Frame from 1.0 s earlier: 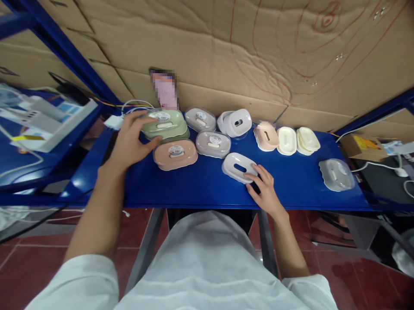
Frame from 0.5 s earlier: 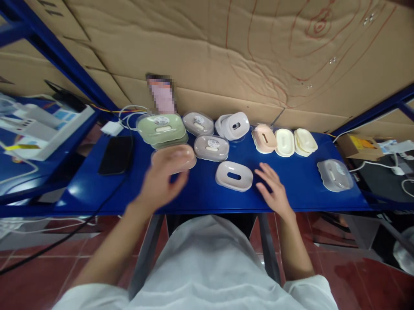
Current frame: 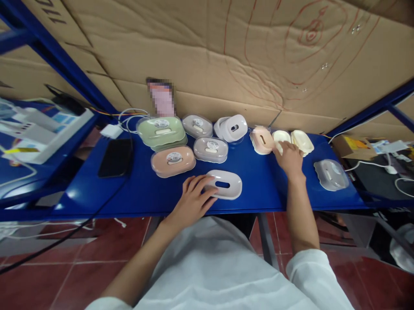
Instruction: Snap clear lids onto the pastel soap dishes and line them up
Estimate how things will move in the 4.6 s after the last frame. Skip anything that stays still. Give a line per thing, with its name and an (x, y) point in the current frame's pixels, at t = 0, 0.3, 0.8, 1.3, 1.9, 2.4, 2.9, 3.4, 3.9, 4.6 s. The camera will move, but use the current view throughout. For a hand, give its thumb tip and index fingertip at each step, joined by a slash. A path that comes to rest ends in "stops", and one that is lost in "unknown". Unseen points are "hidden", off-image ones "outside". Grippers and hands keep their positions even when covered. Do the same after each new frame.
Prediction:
gray slotted soap dish: (223, 184) (221, 181) (236, 179) (226, 183) (224, 182) (225, 181) (223, 183) (225, 184) (207, 133) (205, 129)
cream soap dish tray: (281, 140) (283, 172) (237, 190) hidden hidden hidden hidden hidden hidden hidden
clear lid with sticker: hidden hidden hidden hidden (261, 124) (227, 177) (223, 181) (225, 181) (207, 130) (205, 127)
left hand: (214, 197)/(218, 192) (213, 196)/(216, 190) (231, 191)/(235, 187) (217, 197)/(223, 191) (214, 195)/(220, 190) (217, 195)/(214, 169) (216, 196)/(217, 173) (215, 196)/(216, 174) (208, 187)/(211, 177) (210, 189)/(215, 186)
right hand: (273, 149)/(276, 143) (280, 185)/(280, 181) (245, 199)/(252, 178) (244, 182)/(233, 174) (265, 126)/(267, 123) (234, 195)/(226, 188) (229, 199)/(223, 181) (233, 198)/(229, 176) (202, 146)/(208, 128) (232, 132)/(230, 126)

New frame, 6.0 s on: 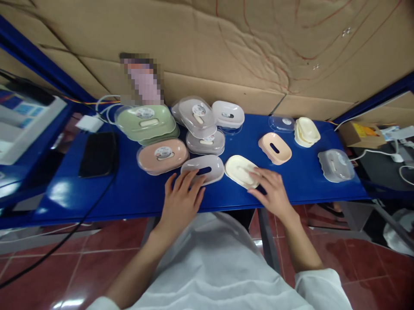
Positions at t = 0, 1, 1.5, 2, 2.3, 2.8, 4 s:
gray slotted soap dish: (203, 170) (225, 178) (225, 177) (225, 179) (225, 180) (223, 179) (237, 163)
clear lid with sticker: hidden hidden (238, 121) (235, 175) (228, 176) (224, 177) (237, 161)
left hand: (202, 187)/(207, 177) (214, 191)/(222, 185) (215, 191)/(220, 185) (217, 193)/(225, 177) (217, 193)/(221, 175) (216, 192)/(214, 179) (213, 188)/(218, 175)
right hand: (252, 186)/(249, 173) (248, 165)/(238, 157) (254, 135)/(254, 138) (257, 183)/(258, 172) (239, 193)/(242, 172) (234, 195)/(228, 182) (241, 181)/(242, 164)

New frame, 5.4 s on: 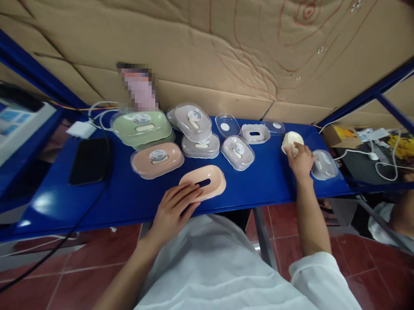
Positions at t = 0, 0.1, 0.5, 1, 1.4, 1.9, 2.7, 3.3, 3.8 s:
peach slotted soap dish: (203, 183) (207, 183) (208, 187) (216, 190) (216, 187) (215, 185) (217, 188) (219, 188) (235, 192)
cream soap dish tray: (293, 143) (292, 146) (248, 185) hidden hidden hidden hidden hidden hidden
clear lid with sticker: (228, 126) (228, 126) (228, 126) (228, 126) (228, 126) (228, 126) (223, 187) (218, 186) (235, 189)
left hand: (197, 203)/(204, 192) (199, 202)/(207, 191) (199, 207)/(206, 196) (213, 209)/(219, 199) (209, 206)/(216, 194) (207, 201)/(213, 192) (209, 202)/(214, 184) (211, 205)/(211, 183) (210, 207)/(212, 183)
right hand: (290, 148)/(293, 145) (288, 151)/(291, 149) (255, 202)/(251, 197) (228, 207)/(223, 194) (263, 164)/(256, 151) (250, 137)/(243, 129) (241, 189)/(236, 194) (227, 202)/(225, 188) (245, 206)/(242, 193)

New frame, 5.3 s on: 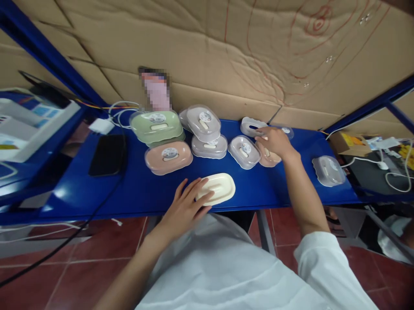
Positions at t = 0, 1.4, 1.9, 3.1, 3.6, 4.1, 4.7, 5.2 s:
gray slotted soap dish: (254, 127) (209, 185) (210, 185) (210, 181) (213, 185) (212, 188) (224, 196) (297, 167)
clear lid with sticker: (285, 133) (285, 133) (285, 133) (284, 137) (241, 167) (212, 184) (224, 191) (296, 162)
left hand: (207, 203)/(214, 194) (197, 200)/(201, 178) (199, 199)/(204, 180) (195, 190)/(198, 185) (199, 192)/(200, 179) (197, 191)/(200, 168) (198, 194)/(200, 170) (197, 188)/(202, 179)
right hand: (254, 134)/(257, 133) (217, 199)/(209, 186) (216, 199)/(209, 184) (279, 141)/(289, 134) (245, 180)/(248, 160) (214, 202)/(206, 188) (222, 204)/(215, 190) (286, 172)/(299, 161)

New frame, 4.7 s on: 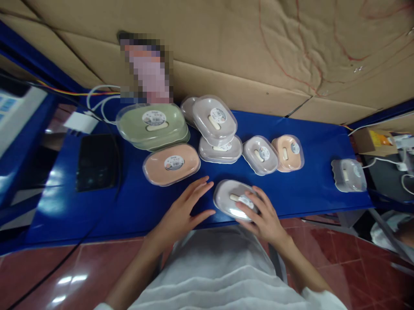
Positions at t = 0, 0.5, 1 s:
gray slotted soap dish: (235, 201) (315, 170) (302, 147)
clear lid with sticker: (237, 199) (320, 168) (304, 146)
gray soap dish with lid: (349, 175) (349, 175) (345, 166)
left hand: (211, 208)/(213, 181) (210, 201)/(215, 189) (220, 190)/(233, 179)
right hand: (236, 215)/(230, 202) (307, 178)/(324, 167) (333, 168)/(345, 160)

